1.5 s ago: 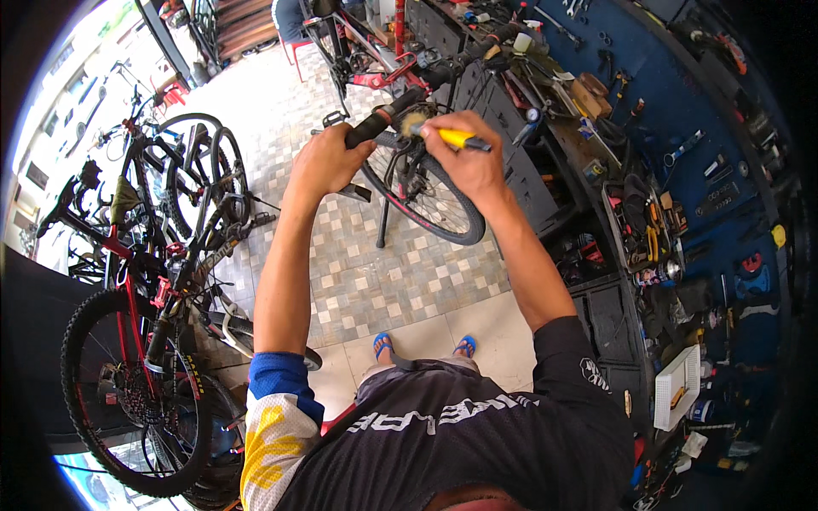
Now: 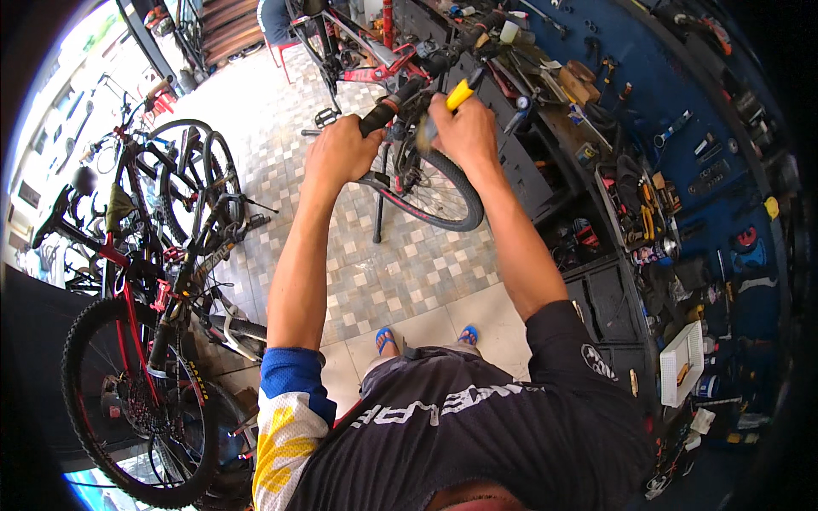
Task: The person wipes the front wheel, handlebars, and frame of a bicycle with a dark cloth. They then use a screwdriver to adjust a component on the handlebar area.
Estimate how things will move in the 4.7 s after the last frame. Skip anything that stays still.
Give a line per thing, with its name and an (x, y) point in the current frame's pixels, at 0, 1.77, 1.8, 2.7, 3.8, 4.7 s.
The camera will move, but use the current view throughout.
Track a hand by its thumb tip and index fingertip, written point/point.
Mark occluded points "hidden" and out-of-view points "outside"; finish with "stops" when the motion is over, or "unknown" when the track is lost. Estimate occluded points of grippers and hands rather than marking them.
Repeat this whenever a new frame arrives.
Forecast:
yellow-handled brush: (454, 100) (423, 116) (438, 101) (468, 77) (435, 99) (424, 60)
left hand: (380, 129)/(356, 134) (363, 133)/(342, 136) (365, 134)/(343, 137) (368, 127)/(347, 130) (356, 125)/(339, 125) (359, 125)/(339, 124)
right hand: (435, 95)/(442, 117) (425, 94)/(448, 105) (429, 90)/(453, 100) (437, 82)/(450, 86) (419, 97)/(431, 89) (400, 82)/(421, 68)

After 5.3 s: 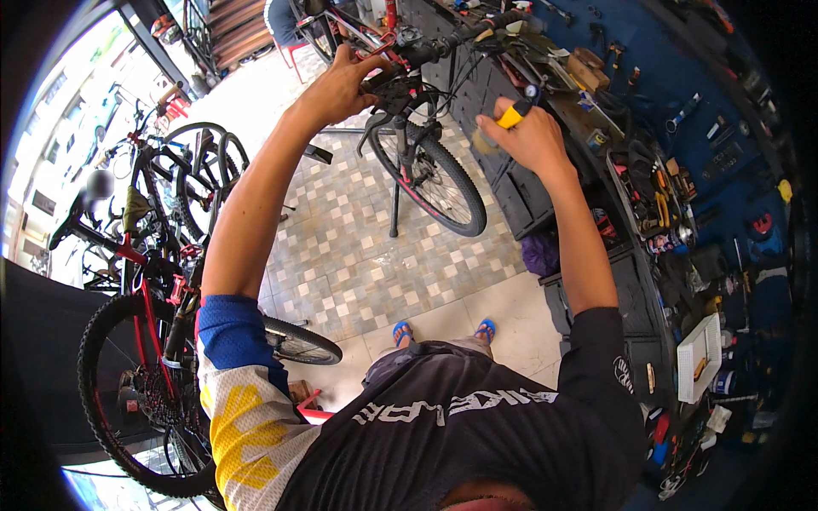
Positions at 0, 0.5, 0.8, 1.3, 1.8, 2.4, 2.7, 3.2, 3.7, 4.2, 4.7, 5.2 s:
yellow-handled brush: (506, 120) (477, 134) (476, 135) (483, 136) (479, 71) (433, 57) (418, 52) (405, 42) (426, 10) (388, 52) (491, 80) (455, 93)
red and black mountain bike: (404, 89) (404, 91) (402, 91) (401, 91) (394, 90) (388, 95) (380, 99) (382, 101) (381, 97) (381, 98) (388, 92) (394, 91)
left hand: (375, 99)/(389, 65) (367, 98)/(387, 74) (368, 98)/(388, 75) (364, 99)/(381, 80) (345, 107)/(340, 88) (347, 108)/(342, 94) (349, 106)/(346, 94) (352, 105)/(339, 84) (355, 105)/(341, 84) (365, 104)/(350, 86) (342, 106)/(333, 87) (330, 104)/(329, 89)
right hand: (482, 122)/(505, 123) (455, 138)/(473, 135) (452, 141)/(471, 139) (459, 138)/(470, 134) (443, 71)/(451, 74) (410, 68)/(430, 61) (394, 63)/(406, 62) (370, 63)/(384, 68) (391, 34)/(420, 26) (380, 65)/(397, 48) (464, 75)/(483, 81) (435, 75)/(446, 82)

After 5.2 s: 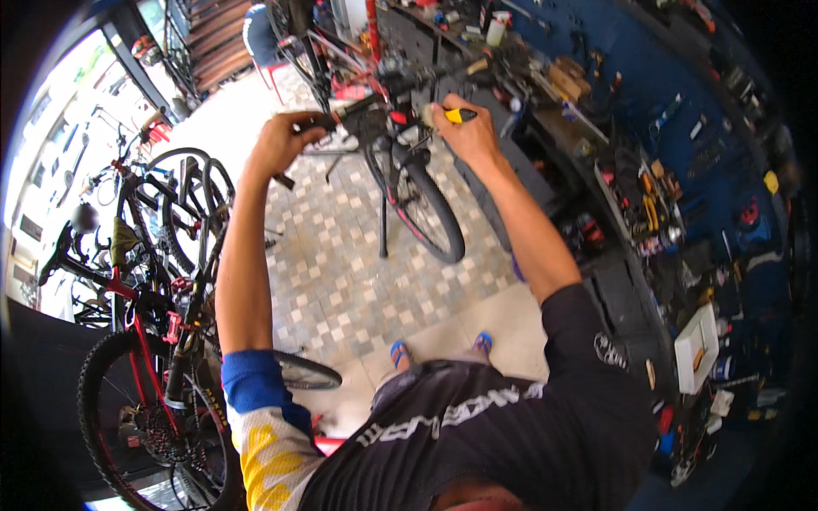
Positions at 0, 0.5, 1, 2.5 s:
yellow-handled brush: (449, 115) (431, 27) (452, 72) (468, 91)
right hand: (427, 97)/(438, 103) (418, 30)/(433, 33) (428, 65)/(444, 65) (444, 77)/(449, 87)

